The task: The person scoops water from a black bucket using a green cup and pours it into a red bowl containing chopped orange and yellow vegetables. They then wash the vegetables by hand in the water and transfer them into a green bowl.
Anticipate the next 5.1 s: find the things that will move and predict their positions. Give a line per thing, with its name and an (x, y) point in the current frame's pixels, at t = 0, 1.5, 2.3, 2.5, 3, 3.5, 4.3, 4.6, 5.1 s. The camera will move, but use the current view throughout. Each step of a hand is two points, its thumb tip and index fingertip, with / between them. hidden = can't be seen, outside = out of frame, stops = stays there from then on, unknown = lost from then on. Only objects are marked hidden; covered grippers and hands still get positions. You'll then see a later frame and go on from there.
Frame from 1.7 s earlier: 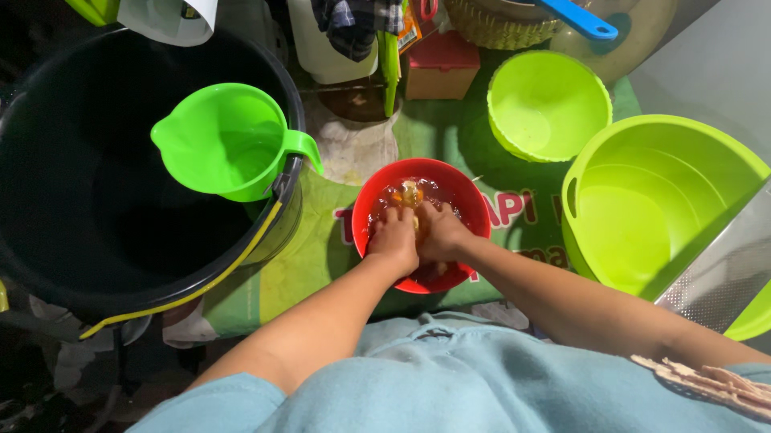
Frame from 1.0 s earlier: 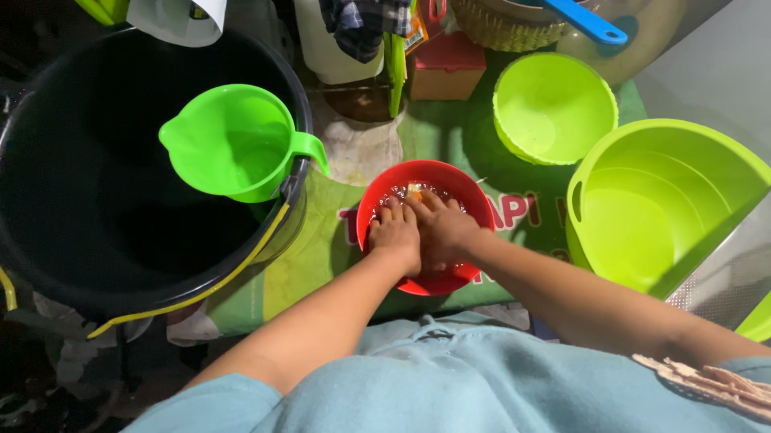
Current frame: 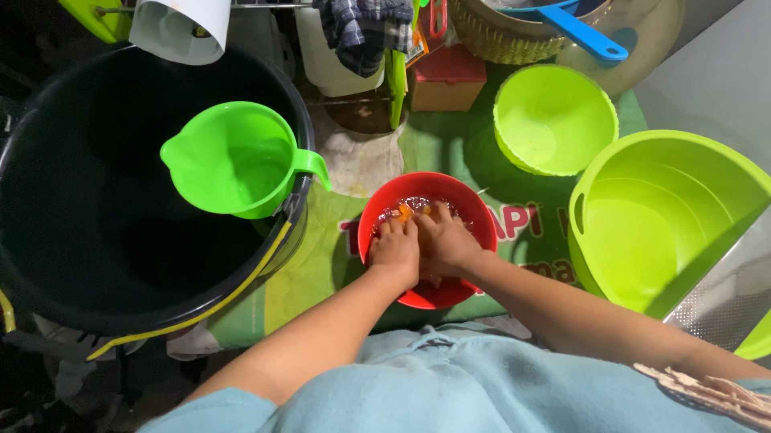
small lime green bowl: (555, 120) (555, 120) (555, 120) (555, 120) (555, 120) (555, 120) (555, 120) (537, 129) (528, 145)
chopped orange and yellow vegetables: (411, 218) (425, 235) (432, 230) (430, 229) (427, 233) (423, 244) (421, 240) (418, 241) (422, 234)
left hand: (411, 272)/(407, 220) (416, 207)/(423, 215) (420, 210)/(429, 209) (406, 226)/(405, 202) (419, 214)/(421, 209) (422, 209)/(423, 199) (417, 199)/(418, 193) (416, 204)/(410, 195) (411, 220)/(411, 210)
right hand: (424, 275)/(415, 214) (438, 209)/(424, 219) (443, 224)/(435, 207) (451, 222)/(443, 203) (443, 247)/(438, 224) (498, 148)/(501, 134) (494, 141)/(503, 131) (490, 174)/(483, 155) (481, 199)/(465, 174)

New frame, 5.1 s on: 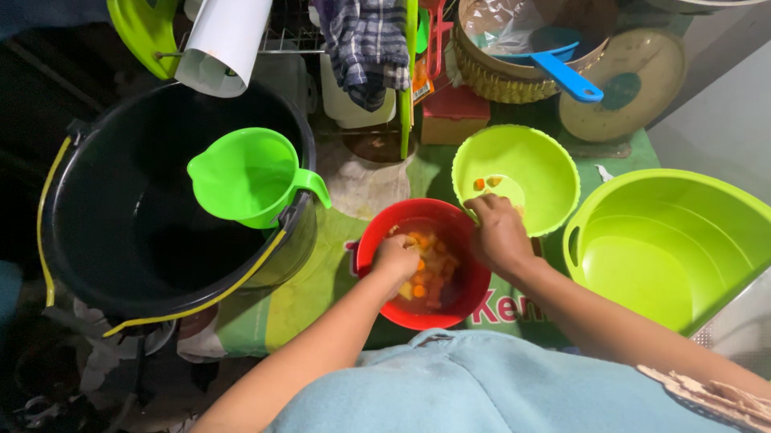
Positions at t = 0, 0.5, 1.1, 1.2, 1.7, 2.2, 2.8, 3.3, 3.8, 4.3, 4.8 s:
chopped orange and yellow vegetables: (428, 265) (411, 247) (423, 259) (423, 259) (420, 261) (422, 254) (430, 254) (421, 253) (433, 255) (425, 255) (425, 258)
left hand: (416, 251)/(418, 242) (407, 309)/(408, 259) (419, 287)/(406, 250) (421, 298)/(406, 255) (406, 276)/(403, 258) (412, 290)/(412, 277) (416, 282)/(412, 263) (411, 298)/(415, 268) (432, 269)/(434, 261) (419, 278)/(416, 267) (417, 274)/(411, 261)
right hand: (480, 232)/(465, 208) (416, 296)/(421, 251) (428, 279)/(431, 235) (428, 299)/(424, 245) (423, 276)/(422, 260) (427, 269)/(435, 246) (442, 257)/(441, 247) (432, 287)/(434, 265) (438, 273)/(425, 262) (465, 225)/(466, 212) (516, 200)/(509, 181)

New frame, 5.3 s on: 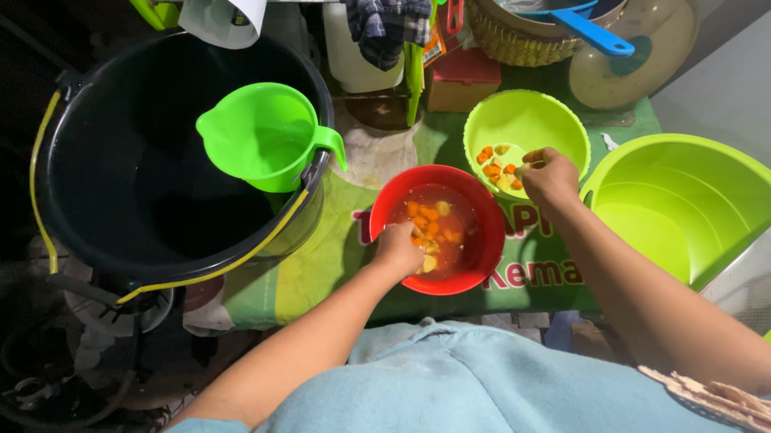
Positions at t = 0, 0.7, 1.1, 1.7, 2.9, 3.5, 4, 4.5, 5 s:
left hand: (421, 248)/(414, 233) (412, 262)/(414, 246) (415, 267)/(421, 241) (406, 263)/(407, 252) (404, 270)/(409, 257) (404, 265)/(414, 253) (405, 266)/(416, 251) (404, 269)/(410, 259) (408, 266)/(416, 251)
right hand: (519, 170)/(524, 162) (435, 250)/(437, 231) (441, 237)/(438, 224) (432, 230)/(433, 232) (509, 173)/(513, 167) (518, 188)/(519, 168) (439, 258)/(434, 240) (452, 240)/(446, 224) (431, 263)/(429, 254)

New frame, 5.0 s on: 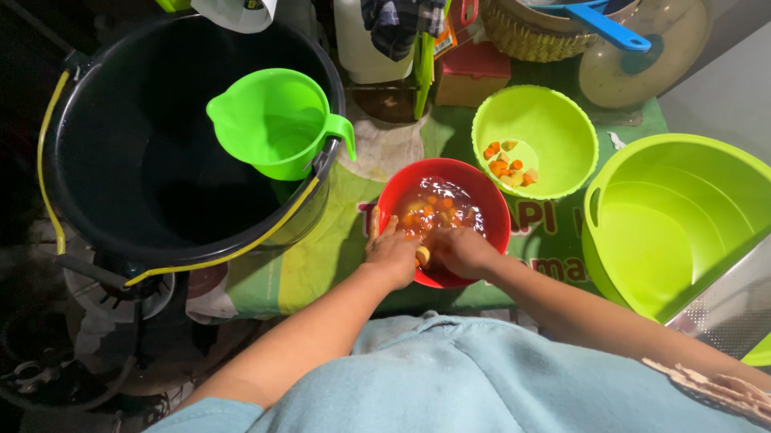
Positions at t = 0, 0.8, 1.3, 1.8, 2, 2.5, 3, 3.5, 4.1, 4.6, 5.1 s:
right hand: (436, 255)/(433, 245) (446, 229)/(444, 221) (508, 167)/(500, 168) (520, 170)/(523, 171) (501, 183)/(501, 169) (436, 253)/(437, 245) (446, 249)/(441, 229) (452, 234)/(449, 225) (461, 233)/(452, 215) (470, 198)/(471, 185) (485, 183)/(477, 181)

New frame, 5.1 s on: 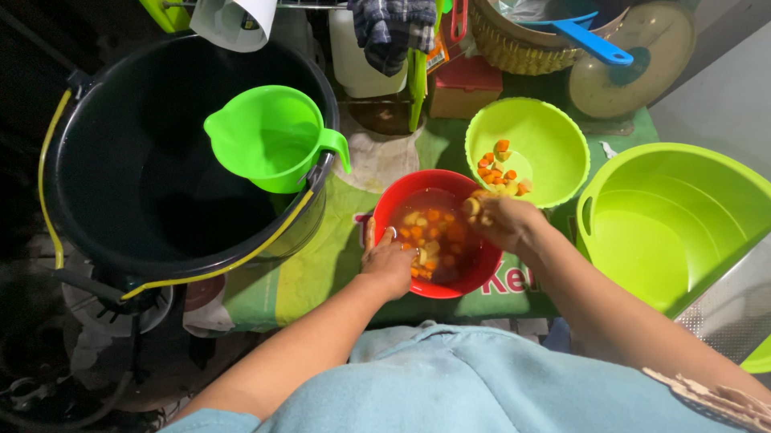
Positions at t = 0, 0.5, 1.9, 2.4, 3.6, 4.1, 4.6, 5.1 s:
left hand: (403, 270)/(415, 255) (403, 268)/(412, 255) (402, 256)/(412, 234) (415, 236)/(396, 189) (406, 258)/(388, 195) (408, 256)/(393, 199) (406, 256)/(392, 202) (408, 300)/(401, 203)
right hand: (479, 195)/(471, 193) (423, 275)/(418, 251) (434, 263)/(431, 250) (458, 236)/(462, 230) (463, 233)/(460, 231) (514, 177)/(512, 177) (456, 235)/(460, 224) (442, 249)/(447, 232)

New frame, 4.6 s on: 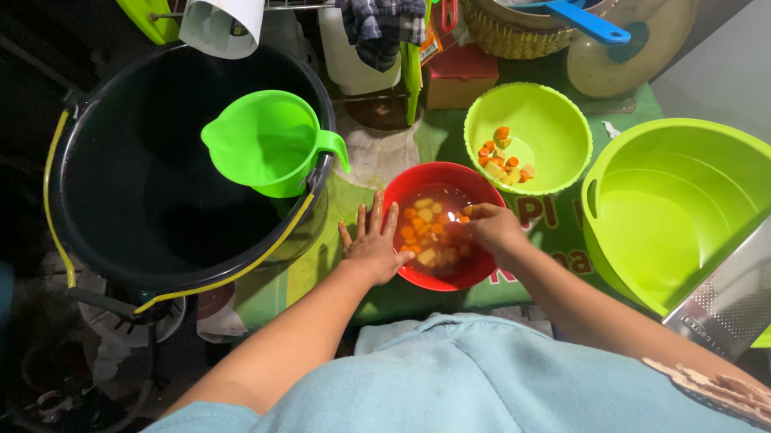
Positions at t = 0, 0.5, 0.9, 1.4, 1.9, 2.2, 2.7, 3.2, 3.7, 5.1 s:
left hand: (411, 256)/(393, 202) (415, 300)/(401, 202) (421, 292)/(399, 204) stops
right hand: (460, 230)/(464, 218) (447, 245)/(451, 228) (502, 176)/(503, 171) (448, 238)/(447, 202) (439, 249)/(439, 236) (437, 249)/(434, 210) (448, 248)/(450, 230) (433, 270)/(431, 258) (449, 255)/(441, 209) (453, 243)/(446, 234)

